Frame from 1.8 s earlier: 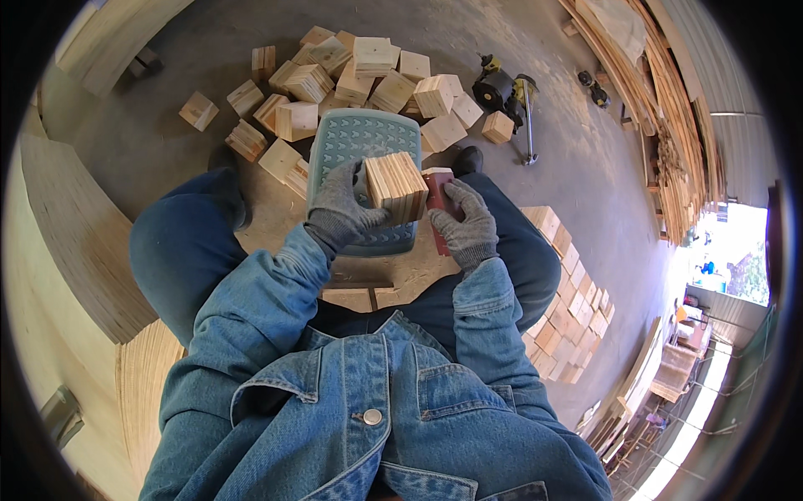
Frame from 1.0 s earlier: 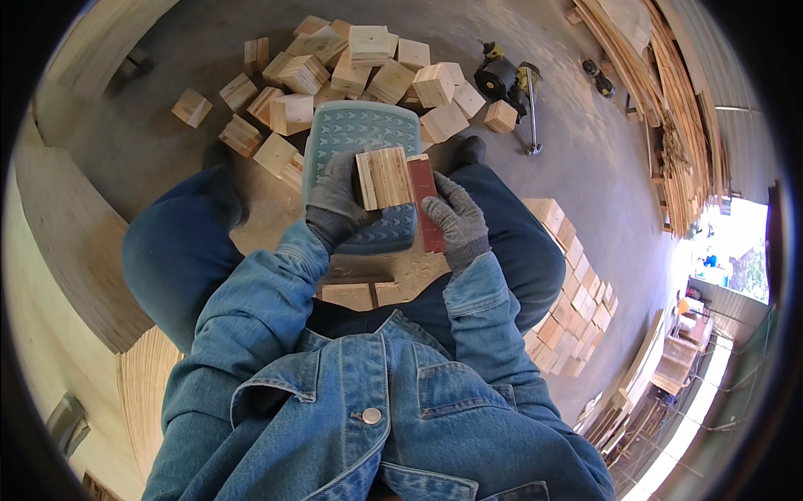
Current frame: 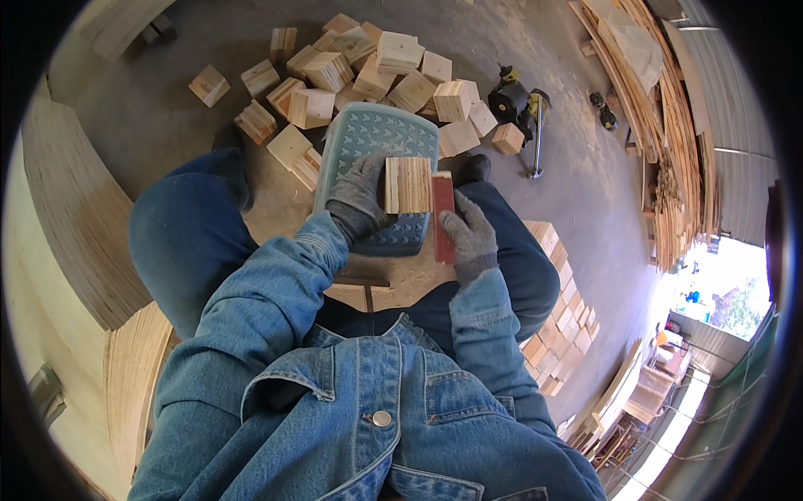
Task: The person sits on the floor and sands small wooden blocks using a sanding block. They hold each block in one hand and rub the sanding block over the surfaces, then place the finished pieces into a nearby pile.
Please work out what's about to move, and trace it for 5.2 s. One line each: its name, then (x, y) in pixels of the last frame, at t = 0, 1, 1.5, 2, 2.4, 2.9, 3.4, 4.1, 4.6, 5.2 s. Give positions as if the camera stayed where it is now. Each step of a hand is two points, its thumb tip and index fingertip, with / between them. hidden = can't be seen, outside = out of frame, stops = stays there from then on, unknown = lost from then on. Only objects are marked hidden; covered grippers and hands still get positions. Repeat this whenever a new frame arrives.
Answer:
dark red sanding block: (443, 217) (424, 188) (425, 174) (422, 170) (429, 178) (427, 174) (431, 209) (448, 150) (432, 180) (418, 187)
left hand: (394, 204)/(386, 157) (403, 204)/(395, 156) (400, 202)/(394, 153) (403, 202)/(395, 158) stops
right hand: (442, 213)/(453, 192) (401, 216)/(414, 179) (400, 201)/(413, 169) (400, 196)/(411, 166) (402, 207)/(416, 177) (404, 200)/(415, 170) (407, 237)/(419, 206) (426, 177)/(441, 149) (409, 210)/(421, 180) (400, 214)/(412, 182)

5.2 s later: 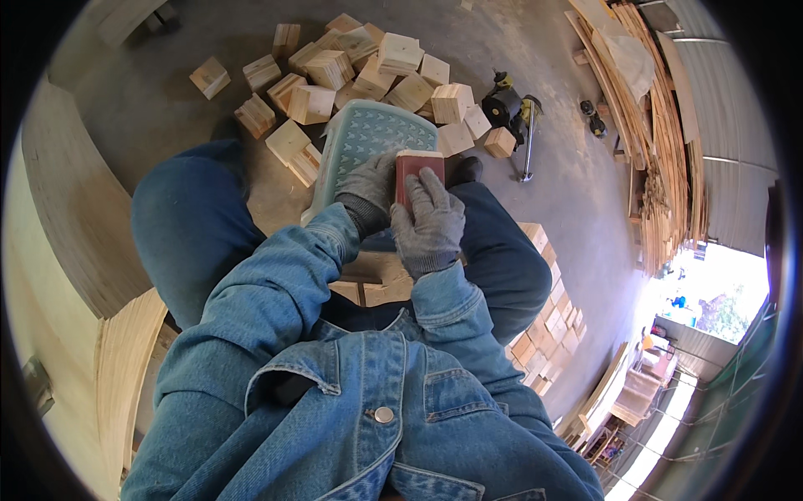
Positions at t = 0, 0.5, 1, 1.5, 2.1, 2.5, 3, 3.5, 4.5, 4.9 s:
layered wooden block: (412, 186) (417, 189) (414, 174) (406, 184) (405, 183) (414, 181) (401, 153) (315, 104) (328, 116) (351, 137)
dark red sanding block: (419, 183) (453, 132) (428, 201) (432, 195) (433, 180) (473, 221) (419, 202) (405, 198) (350, 194) (370, 210)
left hand: (404, 198)/(401, 156) (409, 203)/(402, 159) (405, 205)/(401, 157) (404, 207)/(400, 158) (405, 202)/(403, 161) (404, 211)/(399, 154) (392, 190)/(389, 140) (289, 107)/(321, 116) (311, 120)/(331, 121) (341, 145)/(350, 130)
right hand: (401, 209)/(414, 178) (430, 155)/(445, 130) (410, 231)/(422, 199) (413, 221)/(427, 190) (409, 208)/(425, 178) (451, 238)/(477, 214) (402, 226)/(417, 200) (391, 223)/(405, 195) (347, 229)/(345, 193) (386, 200)/(404, 175)

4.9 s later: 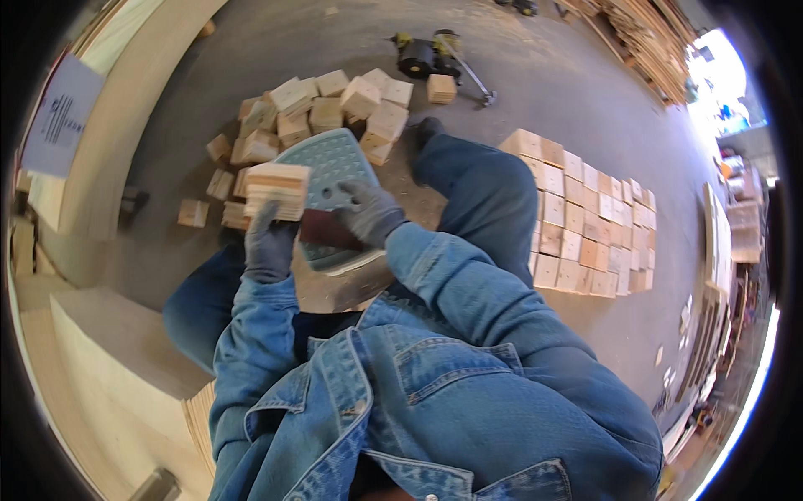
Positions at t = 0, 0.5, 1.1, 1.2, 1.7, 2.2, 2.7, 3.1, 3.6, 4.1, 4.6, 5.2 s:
layered wooden block: (276, 192) (306, 187) (339, 201) (348, 186) (588, 127) (574, 258) (507, 179) (474, 163) (473, 158) (488, 158) (474, 163) (472, 156)
left hand: (268, 203)/(276, 186) (312, 215)/(290, 181) (350, 240)/(306, 179) (349, 235)/(301, 176) (312, 205)/(289, 179) (310, 201)/(294, 178) (319, 218)/(296, 192) (327, 223)/(308, 197) (327, 222)/(315, 200) (329, 223)/(316, 202) (331, 222)/(320, 200) (338, 222)/(325, 197)
right hand: (337, 213)/(340, 184) (353, 182)/(351, 178) (351, 195)/(349, 173) (364, 183)/(357, 162) (610, 142)/(584, 129) (585, 257)/(578, 258) (506, 186)/(529, 174) (476, 179)/(477, 148) (481, 157)/(476, 144) (467, 158)/(465, 150) (474, 162)/(474, 153) (470, 168)/(474, 139)

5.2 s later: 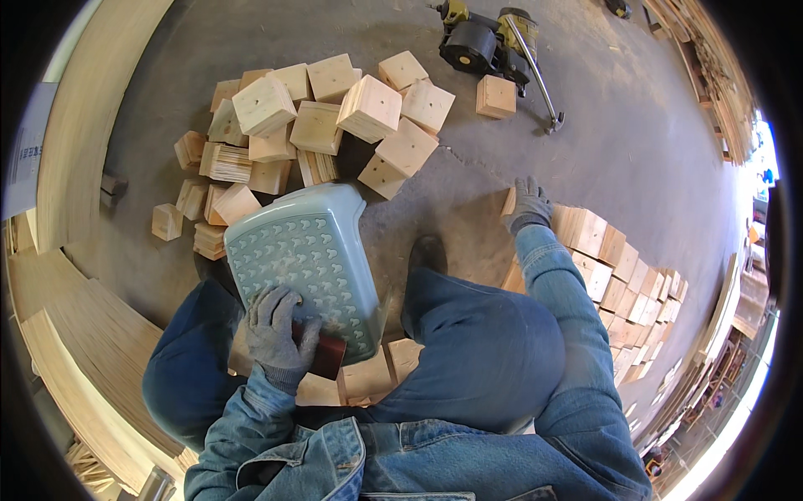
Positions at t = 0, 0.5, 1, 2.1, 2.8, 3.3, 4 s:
dark red sanding block: (320, 352) (320, 352) (320, 352) (320, 352) (297, 371) (297, 361) (308, 354)
layered wooden block: (427, 106) (427, 106) (427, 106) (474, 126) (308, 279) (302, 266) (288, 268)
left hand: (311, 323)/(293, 298) (315, 318)/(296, 294) (315, 329)/(297, 303) (319, 320)/(300, 295) (265, 324)/(232, 301) (261, 319)/(233, 295) (276, 307)/(250, 283)
right hand: (505, 219)/(521, 178) (510, 190)/(533, 158) (466, 125)/(485, 94) (487, 150)/(506, 90) (332, 287)/(352, 221) (316, 277)/(344, 221) (338, 276)/(342, 238)

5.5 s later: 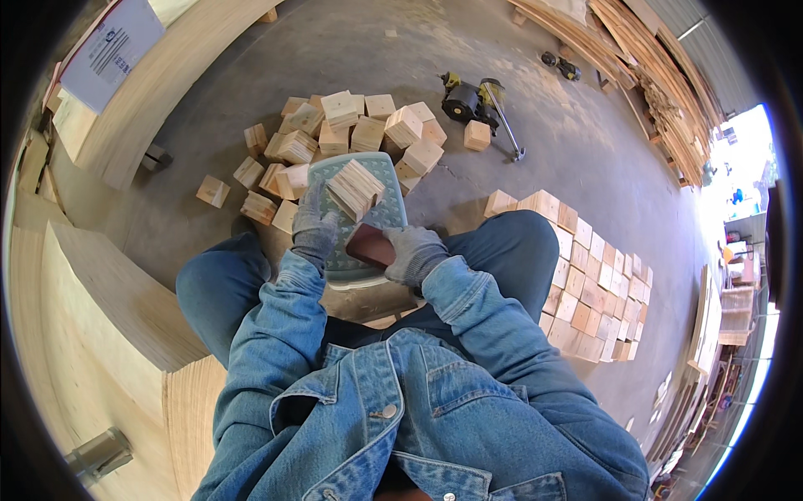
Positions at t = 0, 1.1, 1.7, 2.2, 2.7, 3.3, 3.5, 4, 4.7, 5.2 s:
dark red sanding block: (373, 247) (387, 224) (394, 207) (402, 184) (394, 191) (362, 213) (362, 216) (352, 219) (370, 225) (364, 225)
layered wooden block: (355, 189) (312, 175) (321, 173) (342, 177) (358, 194) (359, 216) (360, 204) (382, 189) (373, 199) (368, 199)
left hand: (333, 213)/(320, 181) (305, 194)/(297, 183) (322, 197)/(293, 169) (363, 213)/(309, 170) (370, 223)/(344, 180) (379, 232)/(353, 192) (379, 226)/(357, 192) stops
right hand: (392, 264)/(392, 238) (400, 250)/(406, 222) (399, 237)/(415, 202) (399, 216)/(423, 180) (393, 227)/(413, 184) (366, 244)/(367, 198) (367, 246)/(368, 201) (356, 245)/(357, 202) (372, 255)/(374, 211) (367, 253)/(368, 211)

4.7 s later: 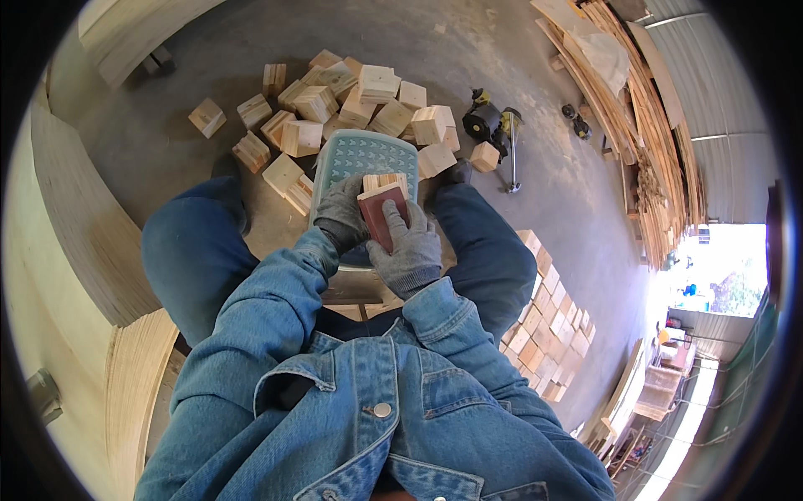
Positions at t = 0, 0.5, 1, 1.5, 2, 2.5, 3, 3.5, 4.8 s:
dark red sanding block: (385, 215) (379, 213) (378, 200) (379, 201) (378, 218) (383, 173) (376, 184) (385, 218) (386, 194)
layered wooden block: (384, 187) (379, 185) (378, 176) (381, 178) (377, 186) (378, 186) (379, 186) (380, 185) (361, 180)
left hand: (378, 213)/(368, 180) (378, 211)/(365, 175) (368, 192)/(357, 168) (373, 191)/(374, 171) (378, 210)/(368, 177) (384, 207)/(373, 172) (377, 199)/(370, 175) (379, 200)/(374, 175) (375, 213)/(360, 173)
right hand: (374, 245)/(390, 201) (370, 242)/(385, 200) (368, 229)/(384, 187) (368, 231)/(384, 189) (369, 248)/(382, 206) (368, 199)/(384, 160) (365, 212)/(379, 172) (374, 246)/(386, 204) (376, 225)/(391, 187)

